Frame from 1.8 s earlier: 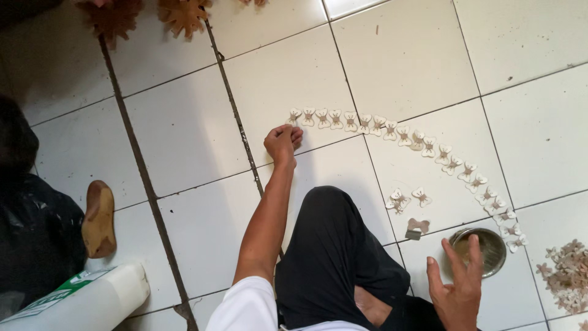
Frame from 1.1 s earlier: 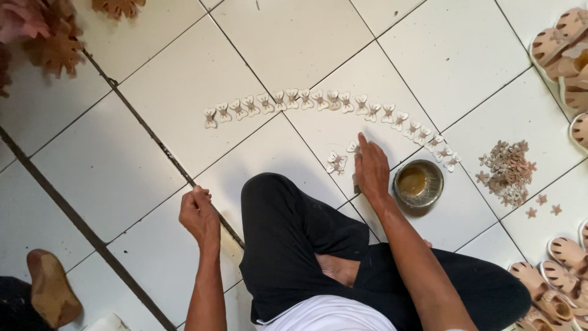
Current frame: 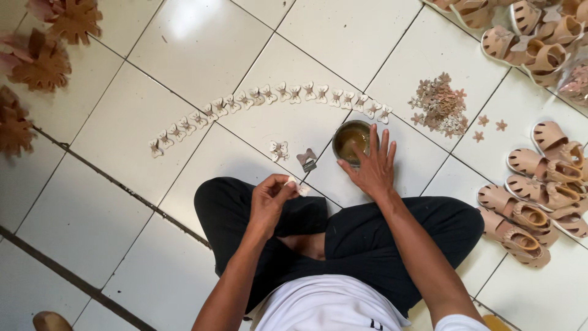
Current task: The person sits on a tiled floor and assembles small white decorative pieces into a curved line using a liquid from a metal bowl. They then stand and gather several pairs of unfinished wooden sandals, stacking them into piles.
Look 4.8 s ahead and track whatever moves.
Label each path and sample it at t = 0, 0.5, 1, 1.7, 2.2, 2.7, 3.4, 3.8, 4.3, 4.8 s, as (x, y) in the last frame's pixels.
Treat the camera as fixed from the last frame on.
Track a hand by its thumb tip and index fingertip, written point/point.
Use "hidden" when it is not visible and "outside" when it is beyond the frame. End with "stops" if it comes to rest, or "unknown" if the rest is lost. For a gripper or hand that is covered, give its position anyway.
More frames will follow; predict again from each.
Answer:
white butterfly-shaped piece: (298, 186) (295, 177) (310, 177) (308, 178) (299, 170) (301, 170) (299, 174) (278, 166) (183, 169) (169, 169)
left hand: (293, 184)/(295, 181) (291, 179)/(295, 174) (308, 177)/(311, 170) (305, 177)/(310, 170) (293, 171)/(296, 166) (298, 171)/(301, 170) (296, 170)/(305, 167) (280, 163)/(287, 161) (205, 165)/(206, 166) (198, 165)/(200, 168)
right hand: (337, 161)/(352, 143) (344, 169)/(350, 165) (331, 186)/(314, 176) (332, 189)/(318, 178) (339, 168)/(346, 148) (341, 175)/(347, 171) (319, 193)/(306, 180) (323, 193)/(315, 176) (351, 179)/(346, 158) (353, 178)/(345, 157)

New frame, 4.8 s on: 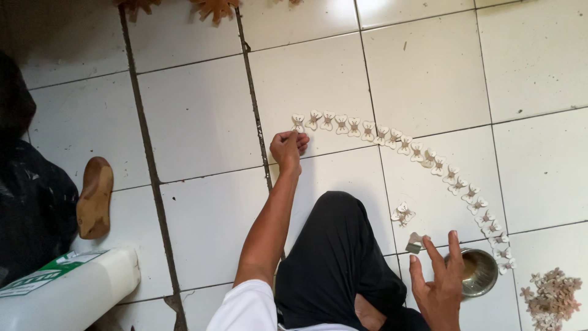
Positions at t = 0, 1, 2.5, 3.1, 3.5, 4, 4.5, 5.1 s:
white butterfly-shaped piece: (298, 123) (298, 105) stops
white butterfly-shaped piece: (402, 214) (394, 208) (433, 249) (439, 253) (427, 240) (407, 225) (413, 233) (410, 234)
left hand: (295, 128)/(294, 131) (354, 192)/(354, 183) (398, 231)/(405, 224) (403, 234)/(409, 226) (393, 223)/(400, 214) (379, 213)/(387, 194) (383, 219)/(388, 198) (384, 221)/(389, 195)
right hand: (413, 260)/(425, 240) (384, 210)/(396, 190) (415, 249)/(432, 238) (406, 255)/(410, 241) (403, 254)/(410, 238) (406, 242)/(418, 233) (397, 238)/(403, 232) (385, 242)/(391, 222)

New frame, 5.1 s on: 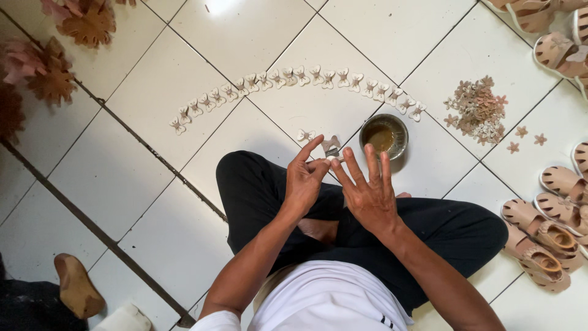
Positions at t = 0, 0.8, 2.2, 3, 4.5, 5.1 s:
white butterfly-shaped piece: (334, 160) (335, 157) (327, 152) (207, 136) (167, 130) (167, 130)
white butterfly-shaped piece: (306, 135) (306, 135) (306, 135) (306, 135) (330, 147) (313, 160)
left hand: (329, 163)/(321, 138) (325, 164)/(314, 139) (323, 157)/(311, 134) (232, 135)/(229, 133) (280, 148)/(281, 139) (315, 164)/(315, 162)
right hand: (346, 178)/(333, 160) (368, 166)/(376, 163) (379, 165)/(383, 153) (388, 176)/(388, 155) (341, 154)/(335, 133) (354, 164)/(362, 145)

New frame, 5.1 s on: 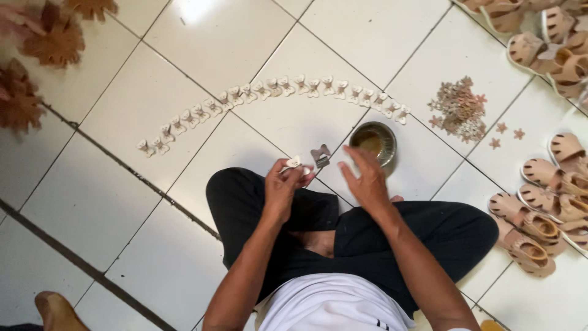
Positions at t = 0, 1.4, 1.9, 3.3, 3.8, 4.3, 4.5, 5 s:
white butterfly-shaped piece: (298, 165) (326, 161) (323, 162) (321, 167) (307, 164) (313, 165) (311, 165) (302, 166)
left hand: (300, 169)/(300, 166) (321, 162)/(326, 153) (315, 163)/(320, 154) (313, 167)/(319, 159) (298, 166)/(303, 159) (304, 167)/(308, 159) (305, 167)/(310, 159) (295, 168)/(295, 161)
right hand: (339, 166)/(345, 147) (343, 178)/(332, 166) (345, 181)/(338, 167) (339, 183)/(331, 168) (346, 150)/(363, 130) (340, 184)/(337, 172) (327, 190)/(318, 175) (343, 159)/(356, 141)

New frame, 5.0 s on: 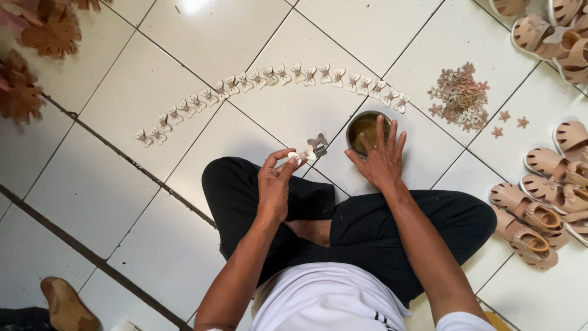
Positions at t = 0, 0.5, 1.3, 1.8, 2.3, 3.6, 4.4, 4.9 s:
white butterfly-shaped piece: (302, 156) (310, 154) (293, 148) (187, 149) (178, 154) (139, 151) stops
tan and white butterfly-shaped piece: (317, 141) (317, 141) (317, 141) (317, 141) (317, 141) hidden (307, 167) (296, 167)
left hand: (296, 159)/(297, 153) (303, 154)/(310, 152) (293, 151)/(301, 148) (197, 149)/(198, 149) (190, 152)/(193, 154) (288, 187)/(291, 194) (301, 168)/(304, 165) (289, 169)/(294, 163)
right hand: (345, 150)/(359, 132) (336, 178)/(328, 163) (326, 173)/(318, 154) (377, 155)/(375, 134) (378, 158)/(374, 137) (332, 152)/(339, 125) (350, 156)/(364, 132) (353, 159)/(362, 157)

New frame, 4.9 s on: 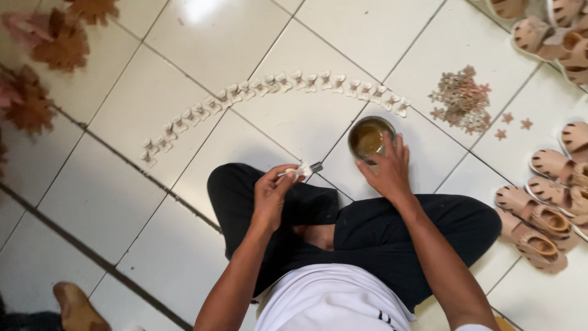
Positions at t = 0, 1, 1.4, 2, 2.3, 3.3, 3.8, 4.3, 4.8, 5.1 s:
tan and white butterfly-shaped piece: (299, 171) (320, 168) (320, 170) (321, 170) (317, 164) (316, 164) (316, 165) (233, 150) (174, 161) (176, 167)
left hand: (293, 173)/(297, 167) (314, 168)/(319, 162) (314, 171)/(319, 162) (314, 170)/(318, 161) (310, 165)/(313, 161) (306, 166)/(316, 165) (309, 167)/(318, 167) (229, 154)/(234, 149) (170, 161)/(168, 161) (179, 165)/(178, 166)
right hand: (357, 162)/(366, 160) (340, 189)/(326, 178) (340, 185)/(327, 173) (336, 186)/(322, 173) (337, 187)/(327, 174) (329, 183)/(316, 166) (332, 185)/(318, 169) (368, 171)/(364, 151) (389, 163)/(386, 142) (385, 173)/(383, 150)

